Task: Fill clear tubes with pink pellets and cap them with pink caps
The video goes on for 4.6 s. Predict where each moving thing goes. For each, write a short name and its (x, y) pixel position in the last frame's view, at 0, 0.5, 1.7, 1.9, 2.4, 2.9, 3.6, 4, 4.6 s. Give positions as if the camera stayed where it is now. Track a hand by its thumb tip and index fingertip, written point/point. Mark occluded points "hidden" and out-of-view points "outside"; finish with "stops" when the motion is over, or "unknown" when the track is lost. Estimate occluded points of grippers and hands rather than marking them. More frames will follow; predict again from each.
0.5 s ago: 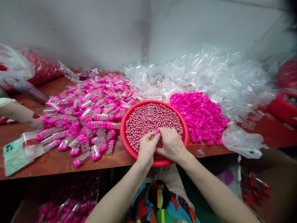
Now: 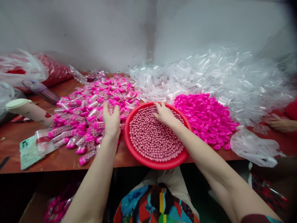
clear plastic tube: (155, 112) (159, 123) (168, 139) (166, 141) (166, 140) (161, 138) stops
pink cap: hidden hidden (183, 122) (167, 128) (169, 126) (160, 131) (164, 133) stops
left hand: (120, 106)/(116, 102) (157, 125)/(159, 125) (171, 142)/(170, 135) (169, 143)/(169, 137) (167, 142)/(167, 136) (167, 138)/(165, 137) (163, 136)/(162, 137) (163, 136)/(162, 138) (165, 137)/(167, 142)
right hand: (154, 113)/(154, 106) (162, 120)/(162, 117) (186, 129)/(182, 122) (173, 135)/(169, 128) (176, 131)/(172, 128) (167, 134)/(163, 134) (166, 133)/(162, 126) (156, 144)/(160, 127) (158, 142)/(161, 131)

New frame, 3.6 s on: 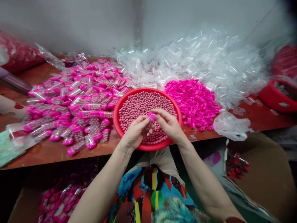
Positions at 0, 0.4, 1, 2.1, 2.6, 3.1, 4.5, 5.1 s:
handful of clear plastic tubes: hidden hidden hidden hidden hidden (153, 74) (149, 129) (149, 129)
left hand: (151, 119)/(151, 121) (151, 120)/(150, 122) (153, 120)/(155, 125) (138, 80)/(135, 87) unknown
right hand: (153, 116)/(150, 110) (145, 128)/(148, 111) (147, 127)/(150, 116) (180, 80)/(175, 83) unknown

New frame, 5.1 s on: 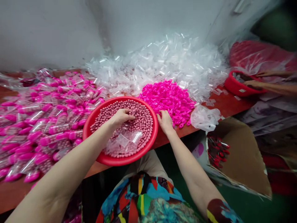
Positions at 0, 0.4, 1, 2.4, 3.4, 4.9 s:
clear plastic tube: (130, 115) (124, 118) (125, 126) (115, 125) (116, 124) (113, 127)
pink cap: hidden hidden (164, 107) (124, 117) (133, 119) (122, 124)
left hand: (136, 117)/(133, 118) (127, 119)/(130, 116) (122, 119)/(130, 118) (111, 121)/(119, 118) (109, 120)/(120, 118) (121, 126)/(120, 124)
right hand: (159, 114)/(158, 111) (158, 114)/(156, 112) (160, 109)/(162, 104) (125, 118)/(126, 119) (134, 120)/(135, 122) (124, 127)/(120, 122)

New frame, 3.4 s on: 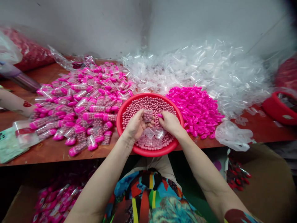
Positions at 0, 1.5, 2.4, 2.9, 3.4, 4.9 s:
clear plastic tube: (148, 116) (147, 117) (152, 121) (152, 121) (155, 122) (151, 120)
pink cap: (160, 115) (155, 117) (154, 112) (155, 113) (159, 115) (155, 114)
left hand: (143, 110)/(153, 111) (155, 118)/(153, 116) (155, 116)/(157, 117) (155, 117)/(157, 119) (157, 118)/(158, 121) (160, 124)/(157, 118)
right hand: (160, 116)/(160, 119) (156, 120)/(154, 115) (159, 114)/(155, 111) (160, 116)/(155, 113) (164, 119)/(158, 115) (160, 120)/(154, 114)

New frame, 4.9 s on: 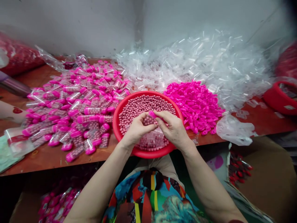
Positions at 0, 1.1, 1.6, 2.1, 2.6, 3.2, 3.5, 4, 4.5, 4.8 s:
clear plastic tube: (148, 121) (155, 127) (152, 128) (115, 106) hidden hidden hidden hidden hidden hidden
pink cap: (152, 114) (161, 126) hidden hidden hidden hidden hidden hidden hidden hidden
clear plastic tube: hidden hidden hidden (157, 112) (150, 117) (156, 113) (159, 111) (150, 110) (150, 114) (150, 115)
pink cap: hidden hidden hidden hidden hidden hidden (186, 122) (185, 115) (161, 106) (161, 107)
left hand: (158, 125)/(155, 118) (165, 132)/(157, 132) (161, 131)/(160, 130) (113, 96)/(112, 91) (146, 119)/(151, 117) (155, 116)/(156, 118) (162, 117)/(160, 115) (158, 117)/(149, 108) (153, 115)/(154, 106) (152, 115)/(153, 107)
right hand: (157, 120)/(151, 114) (174, 98)/(150, 103) (145, 105)/(133, 108) (156, 110)/(156, 115) (149, 118)/(147, 118) (196, 106)/(193, 107) (189, 121)/(186, 120) (184, 117)/(183, 114) (163, 110)/(156, 102) (162, 112)/(155, 105)

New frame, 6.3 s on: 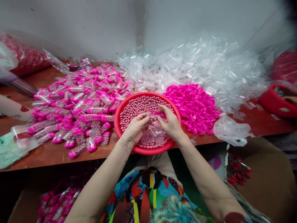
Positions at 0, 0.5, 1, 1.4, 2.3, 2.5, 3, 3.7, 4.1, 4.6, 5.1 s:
clear plastic tube: (149, 120) (150, 120) (149, 122) (153, 125) (150, 123) (150, 123) (146, 123) (147, 122) (112, 94) hidden hidden
pink cap: (157, 114) (152, 113) (151, 115) (159, 124) (154, 119) (154, 118) (148, 117) (148, 116) hidden hidden hidden
clear plastic tube: hidden hidden hidden hidden hidden hidden hidden hidden (151, 115) (144, 111) hidden
left hand: (152, 117)/(151, 115) (152, 118)/(152, 115) (152, 117)/(151, 116) (157, 121)/(157, 121) (154, 118)/(154, 119) (154, 118)/(154, 118) (154, 120)/(151, 118) (154, 118)/(152, 115) (117, 95)/(112, 88) (150, 117)/(150, 112) (141, 111)/(143, 113)
right hand: (157, 116)/(156, 107) (157, 115)/(152, 110) (156, 120)/(149, 113) (170, 106)/(153, 108) (156, 114)/(150, 114) (157, 116)/(151, 115) (145, 130)/(145, 113) (146, 127)/(147, 112) (149, 114)/(148, 112) (146, 112)/(145, 109) (152, 120)/(151, 123)

